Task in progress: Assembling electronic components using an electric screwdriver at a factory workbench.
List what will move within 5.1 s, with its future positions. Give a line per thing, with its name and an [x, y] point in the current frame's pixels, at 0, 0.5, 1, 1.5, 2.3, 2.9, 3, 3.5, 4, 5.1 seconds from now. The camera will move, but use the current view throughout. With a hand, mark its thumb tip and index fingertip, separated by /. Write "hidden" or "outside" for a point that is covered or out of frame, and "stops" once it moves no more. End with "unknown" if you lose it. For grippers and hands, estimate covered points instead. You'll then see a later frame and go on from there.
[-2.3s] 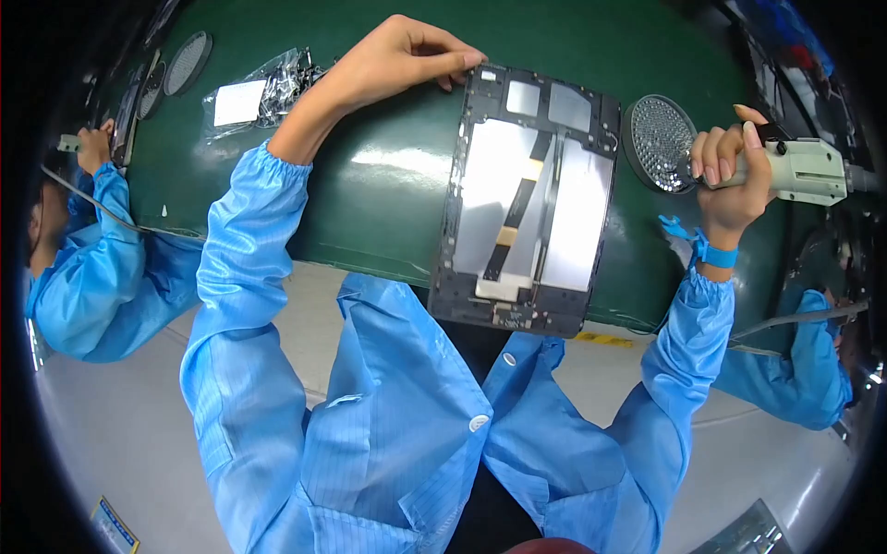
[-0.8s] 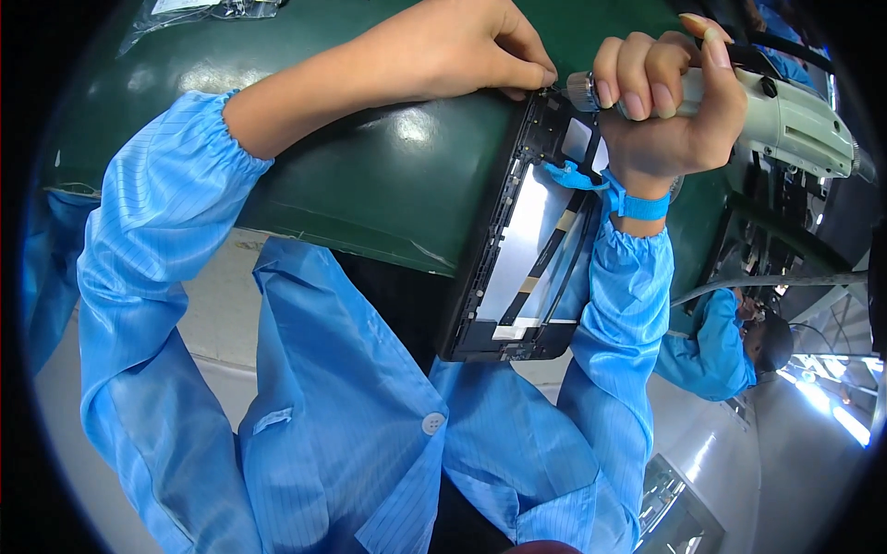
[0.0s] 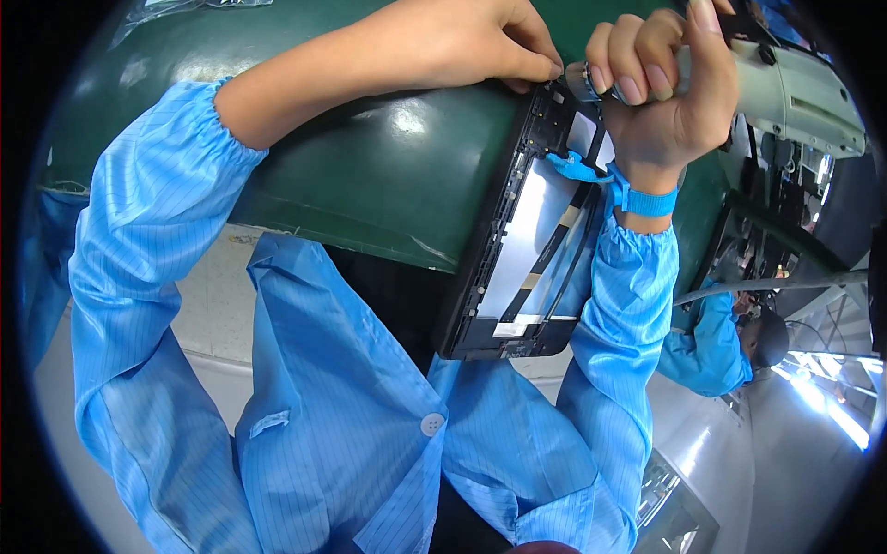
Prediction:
pale green electric screwdriver: [779, 94] [763, 74] [775, 92] [739, 96] [788, 211] [771, 217] [770, 221] [764, 213] [765, 215] [779, 224]
open black tablet chassis: [534, 224] [533, 225] [537, 230] [565, 244] outside hidden hidden hidden hidden hidden
left hand: [558, 69]/[557, 65] [558, 73]/[547, 73] [564, 77]/[553, 76] [503, 300]/[506, 204] outside [630, 6]/outside [592, 55]/[617, 46] [563, 63]/[573, 54] [566, 66]/[574, 57] outside

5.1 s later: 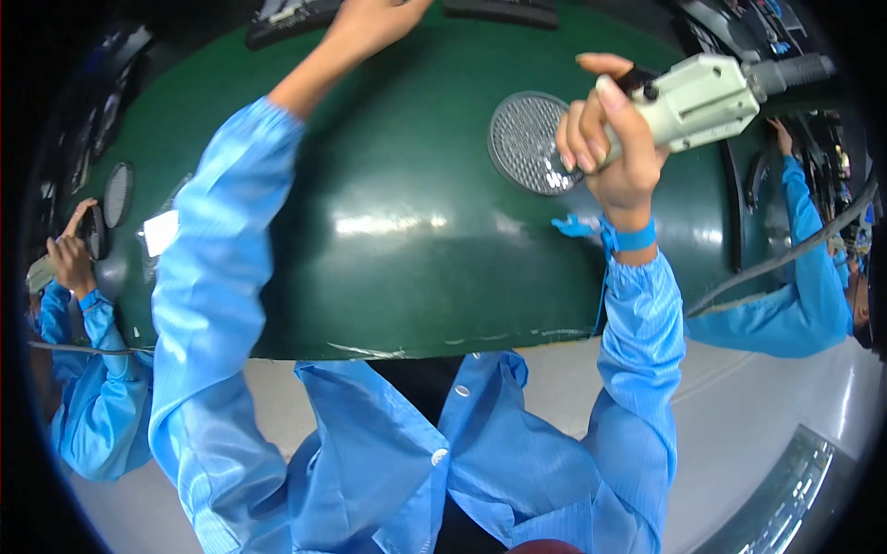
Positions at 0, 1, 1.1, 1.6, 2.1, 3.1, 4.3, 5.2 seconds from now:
pale green electric screwdriver: [693, 105] [697, 113] [698, 113] [690, 114] [688, 112] [685, 116] [698, 129] [342, 59]
open black tablet chassis: [499, 10] [401, 50] [388, 80] [361, 229] [368, 230] [400, 270] [410, 268] [424, 286]
small black and silver component: hidden hidden hidden hidden hidden [223, 212] [347, 155] [354, 181]
left hand: outside [363, 49]/[369, 57] [349, 84]/[355, 88] [321, 270]/[287, 210] [350, 112]/[342, 100] [226, 192]/[221, 180] [345, 152]/[346, 138] [349, 183]/[359, 172]
right hand: [605, 87]/[582, 59] [623, 91]/[604, 68] [623, 91]/[604, 67] [614, 92]/[592, 67] [619, 93]/[592, 65] [627, 97]/[599, 67] [632, 107]/[599, 72] [310, 87]/[275, 108]

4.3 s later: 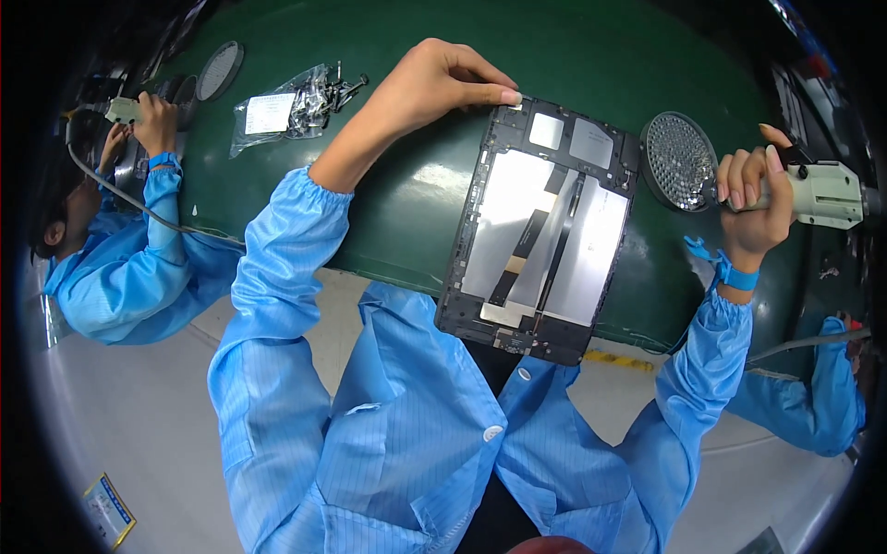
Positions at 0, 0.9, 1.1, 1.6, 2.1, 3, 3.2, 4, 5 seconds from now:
pale green electric screwdriver: [818, 194] [640, 7] [622, 8] [603, 8] outside [574, 8] [689, 25] [830, 194] [804, 180]
open black tablet chassis: [541, 231] [548, 254] [543, 257] [536, 251] [537, 249] [540, 252] [548, 240] outside hidden
small black and silver component: [517, 100] [519, 125] [517, 125] [500, 122] hidden hidden hidden hidden hidden
left hand: [514, 96]/[513, 85] [513, 125]/[519, 121] [511, 124]/[522, 118] [499, 116]/[512, 118] [495, 118]/[511, 118] [505, 379]/[517, 276] [502, 366]/[510, 273] [564, 0]/outside [539, 100]/[537, 93]
right hand: [777, 158]/[755, 119] [563, 11]/[506, 13] [551, 14]/[502, 21] [545, 16]/[497, 20] [495, 0]/[503, 51] [477, 6]/[485, 24] outside [791, 155]/[780, 131] [758, 152]/[740, 127]

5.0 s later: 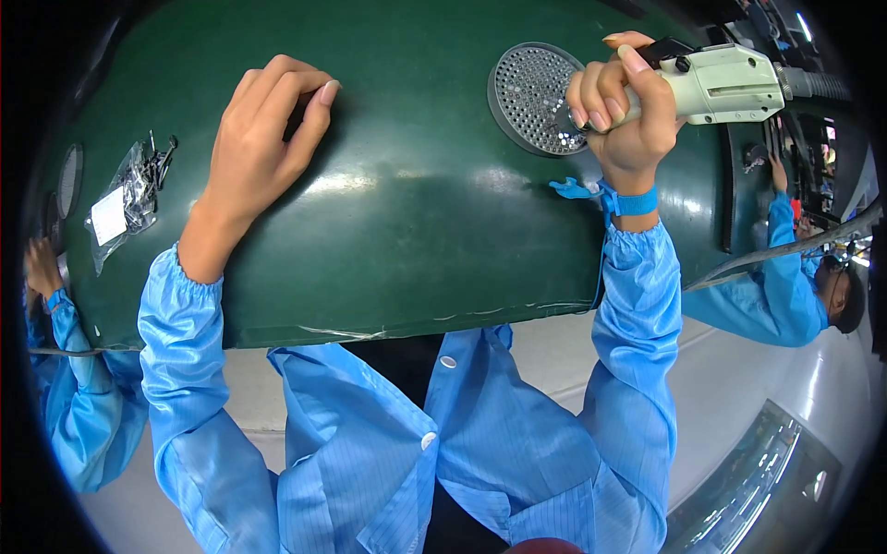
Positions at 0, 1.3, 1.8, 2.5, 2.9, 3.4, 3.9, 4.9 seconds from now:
open black tablet chassis: hidden hidden hidden outside outside [324, 188] [340, 205] [340, 205]
small black and silver component: hidden hidden hidden hidden hidden [145, 186] [160, 157] [242, 83]
left hand: [332, 92]/[326, 85] [340, 98]/[340, 81] [325, 82]/[314, 81] outside outside [282, 253]/[261, 229] [168, 152]/[166, 134] [231, 81]/[243, 67]
right hand: [641, 62]/[608, 36] [625, 52]/[591, 48] [641, 50]/[596, 13] [615, 45]/[601, 23] [623, 43]/[613, 29] [653, 47]/[620, 25] [650, 45]/[620, 21] [644, 51]/[616, 19]

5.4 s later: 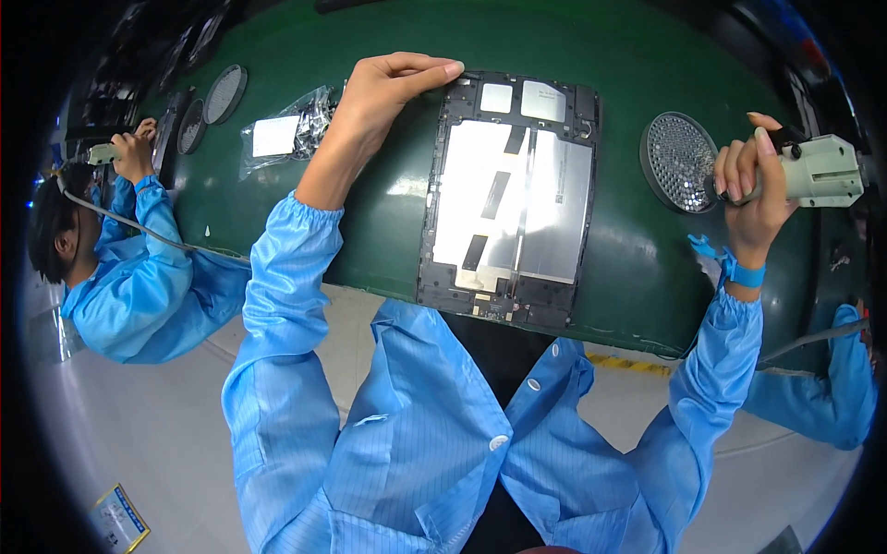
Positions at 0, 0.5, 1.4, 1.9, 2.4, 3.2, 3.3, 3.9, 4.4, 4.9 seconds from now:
pale green electric screwdriver: [818, 172] [819, 174] [806, 144] [650, 58] [628, 75] [609, 85] [577, 90] [548, 74] [581, 65] [597, 122]
open black tablet chassis: [510, 201] [510, 204] [553, 282] [553, 302] [548, 306] [546, 309] [546, 310] [545, 309] [547, 309] [554, 319]
small black and silver component: [462, 73] [465, 79] [516, 160] [517, 170] [511, 175] [507, 179] [507, 178] hidden hidden hidden
left hand: [455, 74]/[456, 68] [460, 74]/[460, 63] [513, 150]/[516, 152] [519, 163]/[534, 163] [522, 162]/[531, 172] [519, 165]/[532, 172] [523, 163]/[536, 172] [525, 162]/[526, 182] [527, 165]/[531, 183] [495, 205]/[505, 164]
right hand: [763, 135]/[746, 111] [764, 139]/[746, 107] [736, 108]/[701, 84] [583, 58]/[509, 51] [584, 60]/[509, 56] [581, 67]/[509, 72] [552, 68]/[486, 70] [488, 45]/[509, 119] [505, 49]/[508, 104] [485, 60]/[506, 91]

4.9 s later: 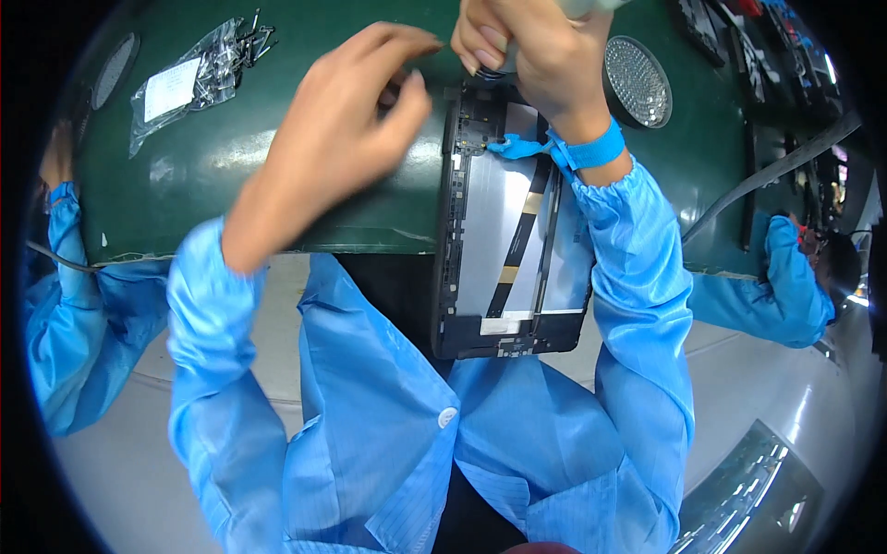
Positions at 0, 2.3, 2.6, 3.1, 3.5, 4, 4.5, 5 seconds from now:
pale green electric screwdriver: [582, 8] [758, 109] [758, 106] [760, 104] [754, 94] [772, 107] [760, 105] [772, 108]
left hand: [436, 112]/[443, 71] [466, 28]/[478, 15] [462, 17]/[479, 4] [462, 18]/[475, 8] [466, 16]/[474, 7] outside outside [465, 11]/[432, 3]
right hand: outside [713, 82]/[688, 56] [711, 77]/[685, 58] [712, 73]/[687, 46] [706, 59]/[684, 45] [716, 62]/[698, 40] [711, 67]/[699, 49] [731, 70]/[704, 43]

